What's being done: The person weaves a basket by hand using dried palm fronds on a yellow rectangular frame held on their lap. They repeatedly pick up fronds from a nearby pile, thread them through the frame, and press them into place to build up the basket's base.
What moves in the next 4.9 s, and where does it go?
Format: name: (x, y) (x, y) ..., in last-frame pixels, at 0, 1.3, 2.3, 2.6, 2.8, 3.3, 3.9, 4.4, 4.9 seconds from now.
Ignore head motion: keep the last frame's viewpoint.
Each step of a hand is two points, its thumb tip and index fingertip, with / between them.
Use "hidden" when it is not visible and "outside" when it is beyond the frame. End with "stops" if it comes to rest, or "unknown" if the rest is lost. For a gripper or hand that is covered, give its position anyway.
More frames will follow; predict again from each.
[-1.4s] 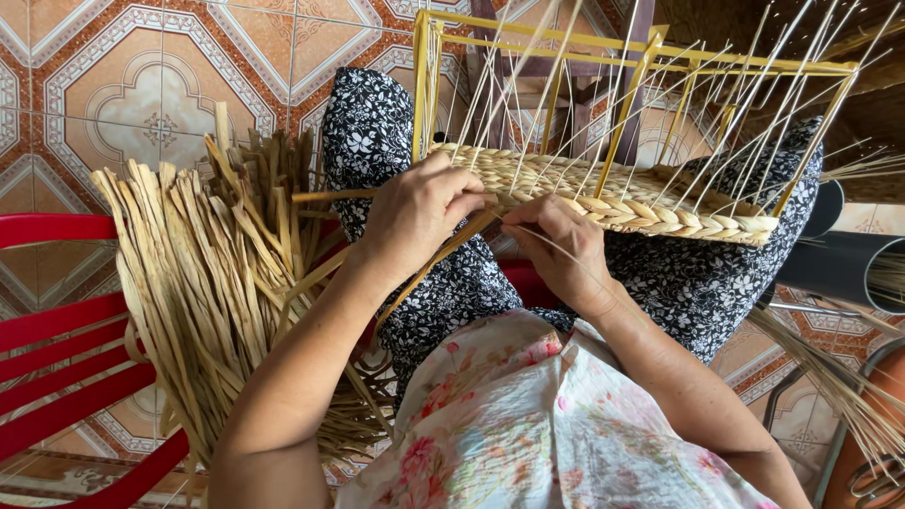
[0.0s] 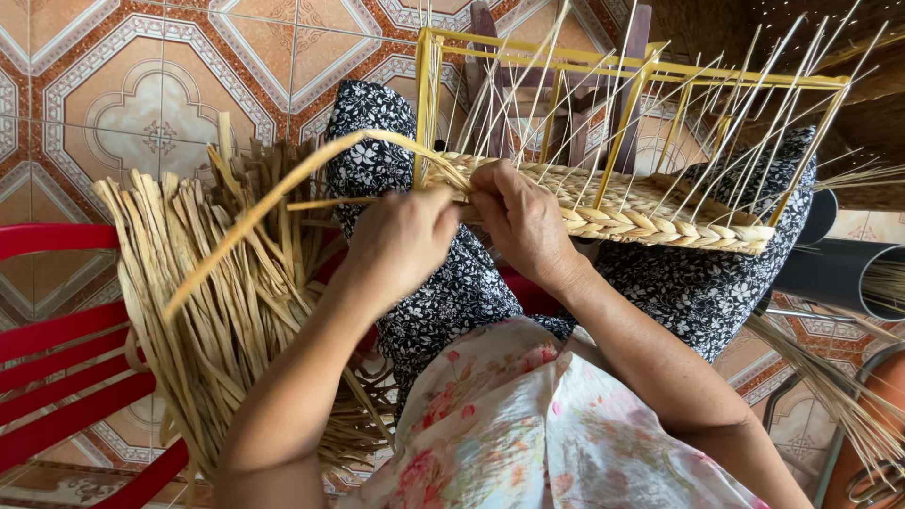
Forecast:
left hand: (456, 203)/(443, 222) (412, 208)/(423, 203) (357, 146)/(397, 118) (386, 206)/(363, 201) (426, 229)/(402, 189) (387, 175)/(374, 159) (416, 160)/(441, 150) (408, 161)/(422, 158) (344, 200)/(357, 199)
right hand: (478, 194)/(483, 182) (467, 198)/(467, 179) (446, 177)/(445, 175) (444, 177)/(448, 174) (438, 175)/(439, 162) (418, 194)/(420, 187) (438, 161)/(446, 157) (429, 172)/(430, 184) (457, 176)/(447, 165)

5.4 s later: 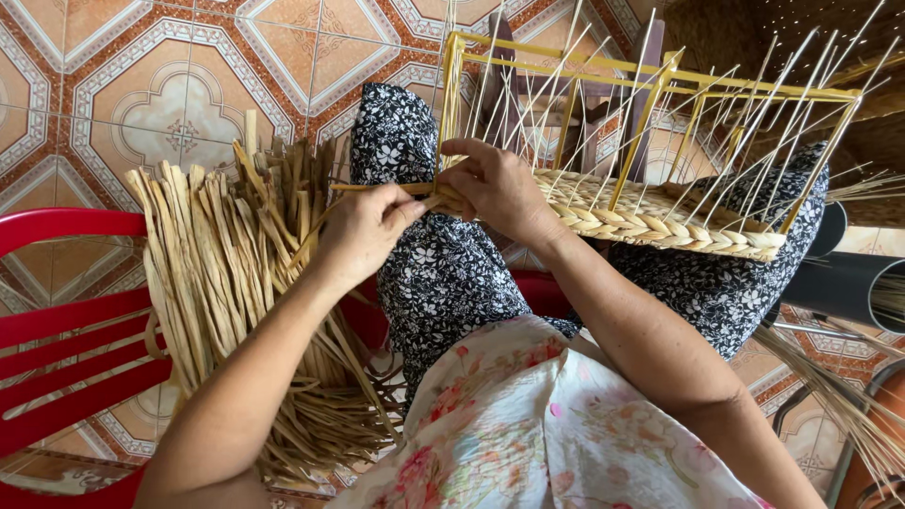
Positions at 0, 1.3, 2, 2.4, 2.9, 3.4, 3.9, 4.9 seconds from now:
woven basket on yellow frame: (629, 164) (585, 155) (685, 233) (706, 251) (715, 255) (682, 245) (685, 234) (754, 271)
left hand: (420, 212)/(414, 219) (396, 115)/(379, 71) (618, 296)/(622, 241) (708, 332)/(701, 314) (770, 328)/(773, 335) (768, 343)/(753, 340) (861, 321)/(818, 329) (859, 453)/(900, 349)
right hand: (448, 175)/(443, 148) (693, 274)/(701, 241) (794, 335)/(838, 308) (834, 371)/(851, 337) (801, 357)/(816, 339) (782, 349)/(797, 341) (803, 343)/(808, 334) (786, 342)/(787, 329)

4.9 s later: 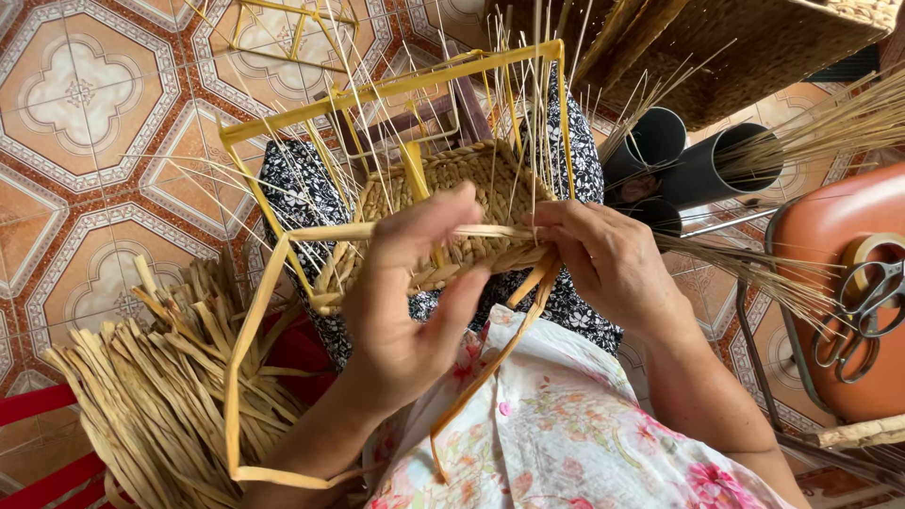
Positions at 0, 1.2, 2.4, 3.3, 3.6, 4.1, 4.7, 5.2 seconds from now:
left hand: (496, 286)/(427, 200) (437, 208)/(475, 224) (544, 304)/(553, 279) (464, 291)/(482, 255) (451, 282)/(434, 253) (498, 226)/(504, 212) (427, 278)/(414, 261) (467, 256)/(462, 254)
right hand: (554, 229)/(545, 219) (532, 249)/(531, 231) (539, 240)/(532, 223) (567, 220)/(558, 211) (504, 263)/(503, 243) (526, 239)/(528, 227) (508, 235)/(505, 231) (497, 268)/(488, 235)

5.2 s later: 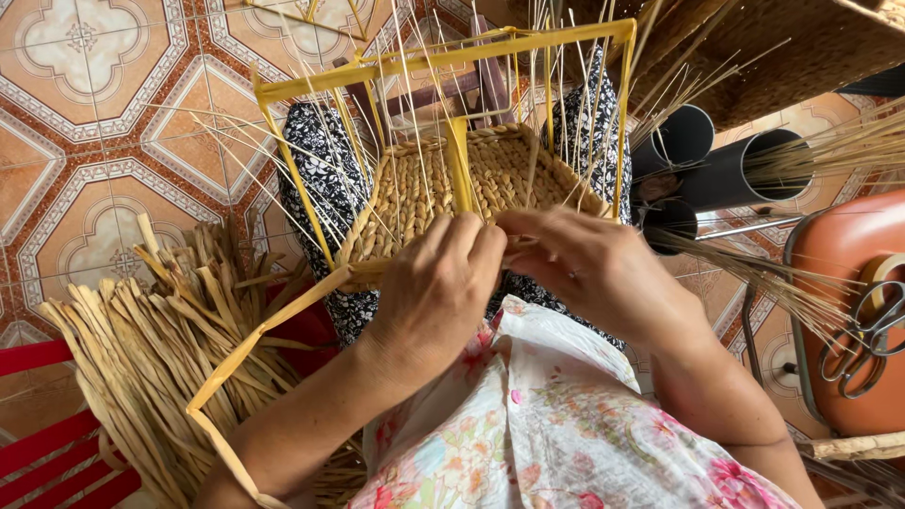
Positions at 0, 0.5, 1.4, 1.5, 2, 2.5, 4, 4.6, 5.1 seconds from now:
left hand: (488, 243)/(483, 241) (513, 297)/(485, 281) (431, 286)/(421, 279) (423, 295)/(415, 284) (449, 283)/(454, 266) (484, 270)/(471, 258) (358, 301)/(376, 284) (302, 344)/(321, 353) (446, 272)/(453, 238)
right hand: (521, 258)/(514, 223) (509, 238)/(514, 225) (504, 235)/(504, 230) (504, 231)/(506, 225) (490, 266)/(483, 234) (504, 232)/(516, 202) (508, 287)/(499, 235) (504, 267)/(493, 233) (503, 259)/(492, 232)

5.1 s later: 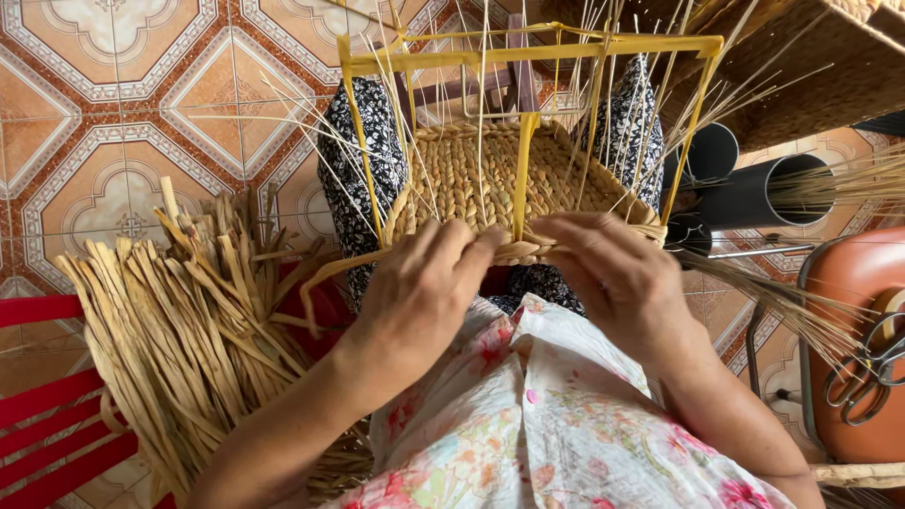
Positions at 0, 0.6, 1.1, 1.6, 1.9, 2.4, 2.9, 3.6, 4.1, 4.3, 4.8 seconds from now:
woven basket on yellow frame: (523, 158) (522, 158) (516, 153) (480, 162) (473, 155) (481, 150) (485, 153) (515, 153) (527, 154) stops
single dried palm frond: hidden hidden hidden hidden (145, 354) (137, 351) (257, 261) (448, 261) stops
left hand: (481, 262)/(493, 229) (486, 247)/(480, 234) (474, 257)/(459, 225) (319, 254)/(306, 228) (149, 320)/(142, 324) (142, 324)/(141, 324) (210, 288)/(193, 275) (482, 269)/(481, 243) (479, 248)/(476, 231) (481, 247)/(476, 230) (501, 252)/(489, 235)
right hand: (543, 255)/(538, 226) (506, 241)/(509, 225) (494, 237)/(497, 232) (520, 232)/(522, 192) (577, 212)/(573, 193) (581, 217)/(574, 203) (519, 281)/(507, 219) (546, 242)/(539, 205) (508, 218)/(515, 192) (506, 227)/(512, 212) (523, 278)/(528, 270)

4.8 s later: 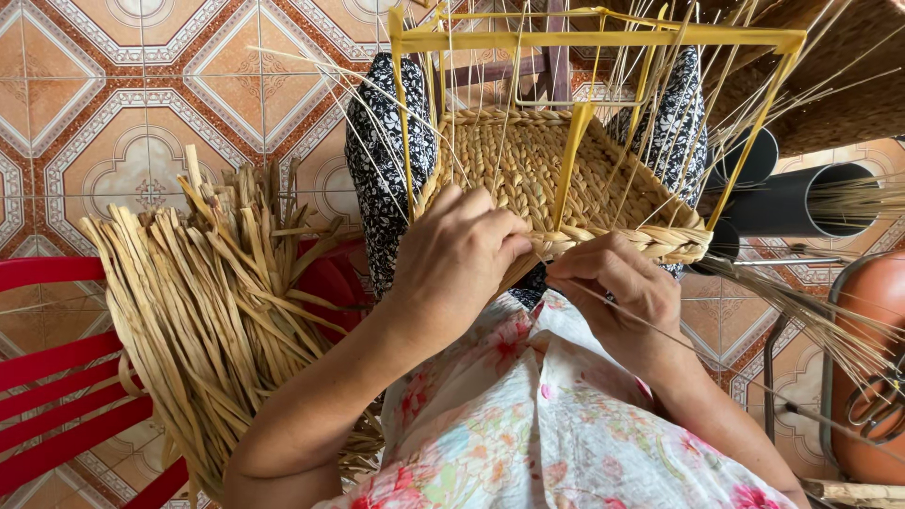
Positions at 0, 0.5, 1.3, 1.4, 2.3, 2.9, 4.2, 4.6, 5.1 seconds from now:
single dried palm frond: (482, 253) (476, 255) (410, 205) (410, 204) (354, 203) (449, 258) (412, 219) (438, 255) (446, 263)
left hand: (529, 248)/(518, 230) (497, 279)/(524, 228) (499, 283)/(477, 262) (503, 257)/(489, 236) (430, 224)/(495, 218) (458, 282)/(446, 244) (476, 217)/(480, 211) (468, 287)/(432, 205) (473, 310)/(440, 273)
right hand: (550, 278)/(558, 270) (540, 206)/(548, 199) (512, 232)/(516, 220) (515, 232)/(519, 217) (516, 230)/(517, 210) (511, 230)/(517, 220) (510, 226)/(510, 212) (483, 237)/(488, 233) (488, 228)/(491, 214)

